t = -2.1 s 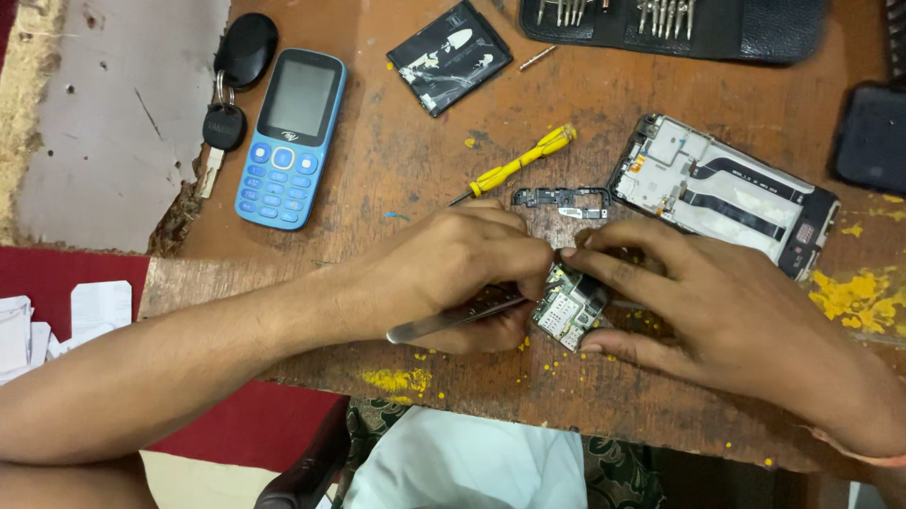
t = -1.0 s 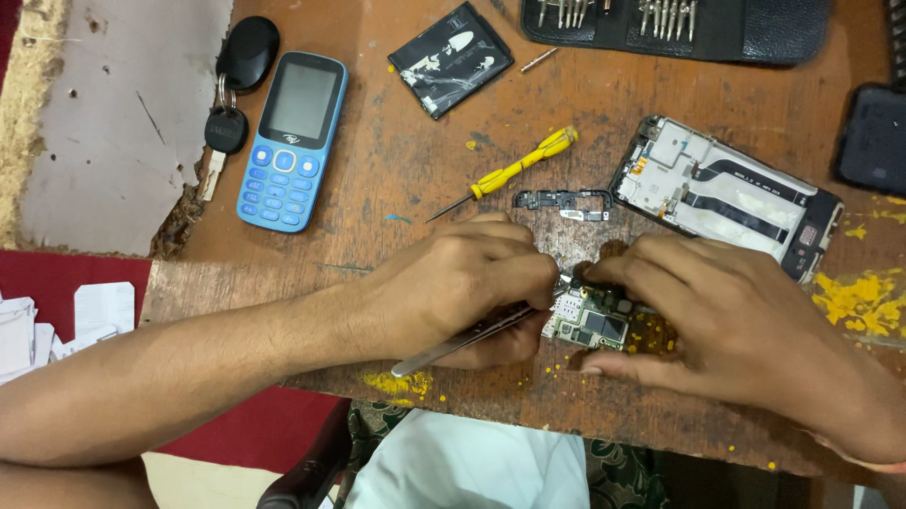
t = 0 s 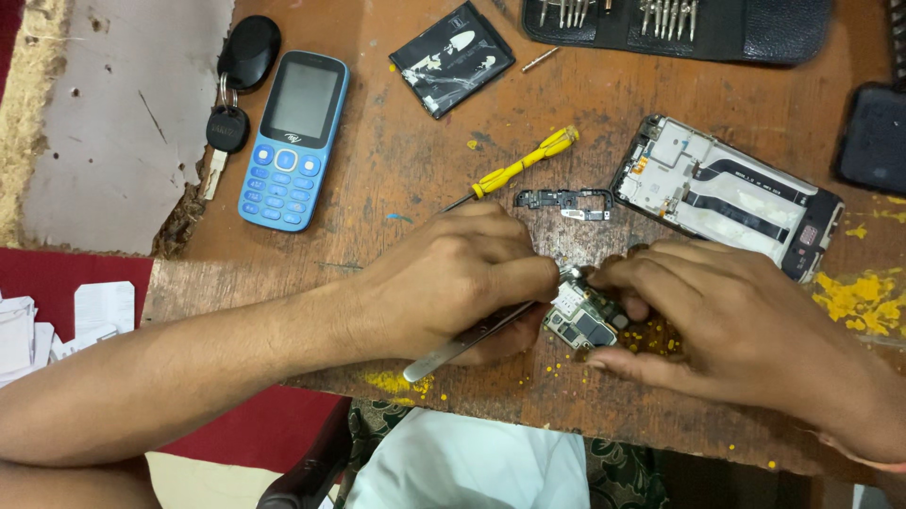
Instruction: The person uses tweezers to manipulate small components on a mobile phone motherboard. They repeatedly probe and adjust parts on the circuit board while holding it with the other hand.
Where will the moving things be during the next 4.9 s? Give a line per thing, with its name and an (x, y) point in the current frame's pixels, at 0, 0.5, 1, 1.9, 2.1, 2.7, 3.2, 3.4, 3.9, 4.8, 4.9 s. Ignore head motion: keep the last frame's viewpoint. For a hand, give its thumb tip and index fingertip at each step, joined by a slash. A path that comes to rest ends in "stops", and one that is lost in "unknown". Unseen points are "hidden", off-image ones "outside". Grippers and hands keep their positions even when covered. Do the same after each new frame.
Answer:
left hand: (529, 326)/(529, 300) (530, 321)/(531, 305) (539, 325)/(530, 304) (539, 335)/(535, 317) (534, 338)/(531, 318) (537, 342)/(543, 315) (535, 336)/(524, 320) (536, 334)/(527, 316) (538, 339)/(537, 313) stops
right hand: (600, 368)/(607, 282) (610, 363)/(600, 276) (612, 371)/(602, 254) (609, 364)/(603, 260) stops

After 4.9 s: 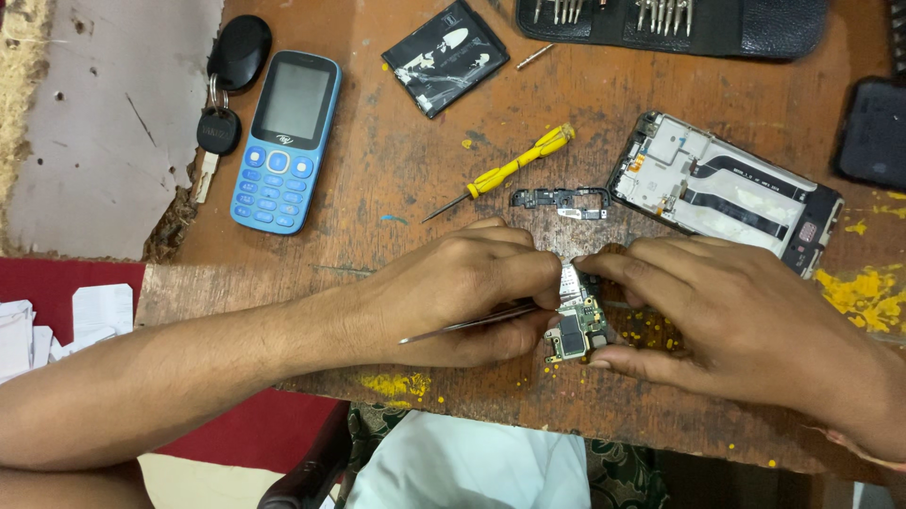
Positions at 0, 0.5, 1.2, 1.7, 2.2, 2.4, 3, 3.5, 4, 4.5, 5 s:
metal tweezers: (478, 321) (478, 325) (478, 326) (476, 330) (474, 327) (478, 333) (484, 343) stops
left hand: (542, 337)/(539, 315) (538, 340)/(535, 319) (536, 341)/(531, 317) (533, 331)/(531, 306) (536, 341)/(533, 320) (543, 348)/(535, 326) (543, 350)/(539, 328) (540, 352)/(537, 331) stops

